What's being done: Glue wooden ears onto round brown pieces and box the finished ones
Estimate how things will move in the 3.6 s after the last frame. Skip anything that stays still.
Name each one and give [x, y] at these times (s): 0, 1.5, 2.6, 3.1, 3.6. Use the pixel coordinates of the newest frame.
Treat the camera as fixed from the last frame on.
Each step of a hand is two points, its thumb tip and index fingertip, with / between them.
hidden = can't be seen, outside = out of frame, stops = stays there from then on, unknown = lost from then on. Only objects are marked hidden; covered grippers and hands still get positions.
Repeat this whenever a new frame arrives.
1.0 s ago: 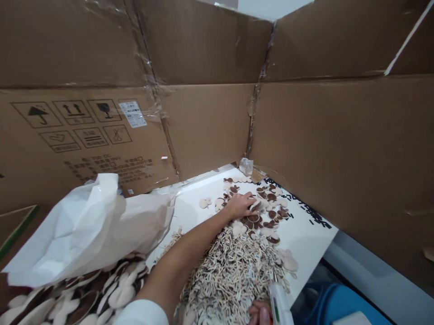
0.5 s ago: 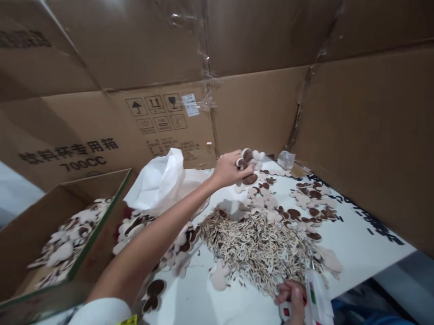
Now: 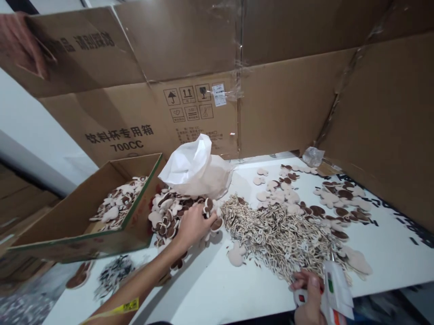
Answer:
white hot glue gun: [336, 291] hidden hidden hidden [269, 265]
bunch of beige bunny-shaped pieces: [275, 194] [274, 185] [282, 190] [241, 183] [215, 219]
left hand: [213, 211]/[208, 218] [277, 194]/[277, 179] [287, 190]/[286, 189] [249, 185]/[248, 181] [221, 225]/[220, 210]

